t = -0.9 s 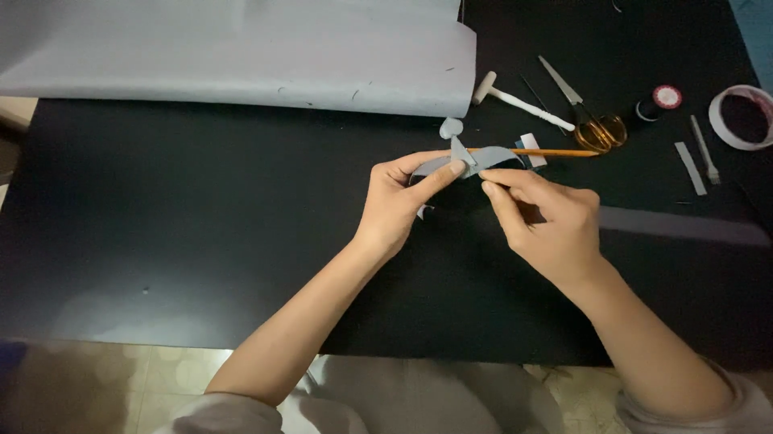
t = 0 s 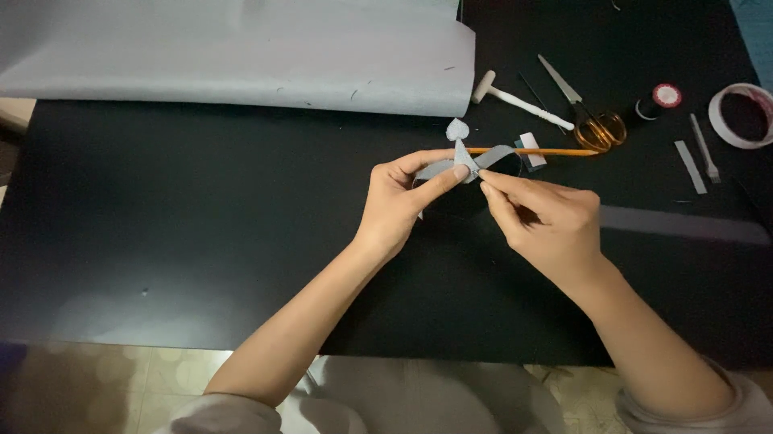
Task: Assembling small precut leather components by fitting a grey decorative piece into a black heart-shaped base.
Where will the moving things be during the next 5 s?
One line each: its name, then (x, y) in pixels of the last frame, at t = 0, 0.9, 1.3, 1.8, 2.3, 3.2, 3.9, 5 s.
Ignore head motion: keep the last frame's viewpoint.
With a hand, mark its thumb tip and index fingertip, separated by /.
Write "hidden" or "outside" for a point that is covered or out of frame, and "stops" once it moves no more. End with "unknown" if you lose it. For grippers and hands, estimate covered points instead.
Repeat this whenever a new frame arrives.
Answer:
black and grey leather heart with decorative piece: (466, 170) (480, 189) (488, 193) (488, 196) (454, 162) (472, 184) (474, 186) (479, 203)
sewing needle with thread: (477, 172) hidden hidden hidden (459, 170) (469, 189) (473, 172) (484, 175)
left hand: (469, 173)/(466, 152) (461, 191)/(478, 178) (466, 197)/(483, 187) (468, 199)/(486, 195) (442, 159)/(448, 146) (462, 176)/(464, 163) (468, 180)/(468, 168) (473, 197)/(485, 188)
right hand: (488, 181)/(482, 168) (499, 190)/(485, 189) (505, 192)/(491, 200) (507, 187)/(501, 204) (476, 210)/(505, 128) (469, 202)/(482, 170) (474, 189)/(487, 177) (486, 182)/(484, 190)

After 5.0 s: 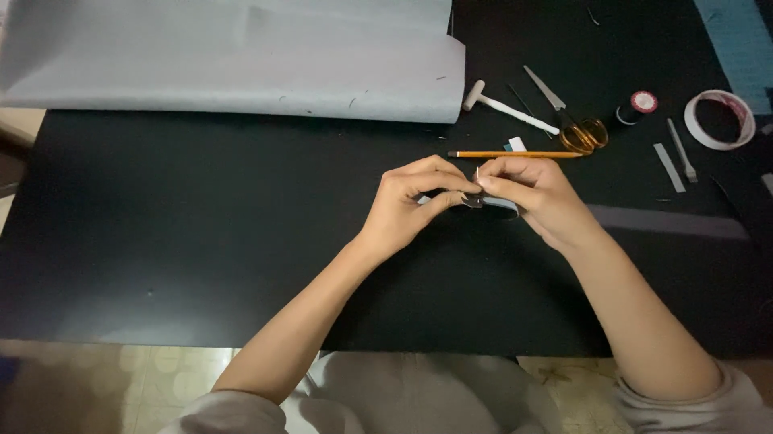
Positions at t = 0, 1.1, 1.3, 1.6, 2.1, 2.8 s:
black and grey leather heart with decorative piece: (472, 201) (475, 214) (481, 221) (470, 209) (443, 200) (434, 198)
sewing needle with thread: (477, 176) (491, 185) (536, 150) hidden hidden hidden
left hand: (466, 196)/(477, 187) (470, 204)/(485, 203) (474, 209)/(490, 209) (466, 199)/(471, 189) (441, 185)/(446, 179) (430, 184)/(437, 173)
right hand: (479, 183)/(477, 191) (502, 166)/(502, 176) (556, 126)/(555, 139) (580, 111)/(581, 123) (651, 93)/(661, 102) (674, 105)/(673, 112)

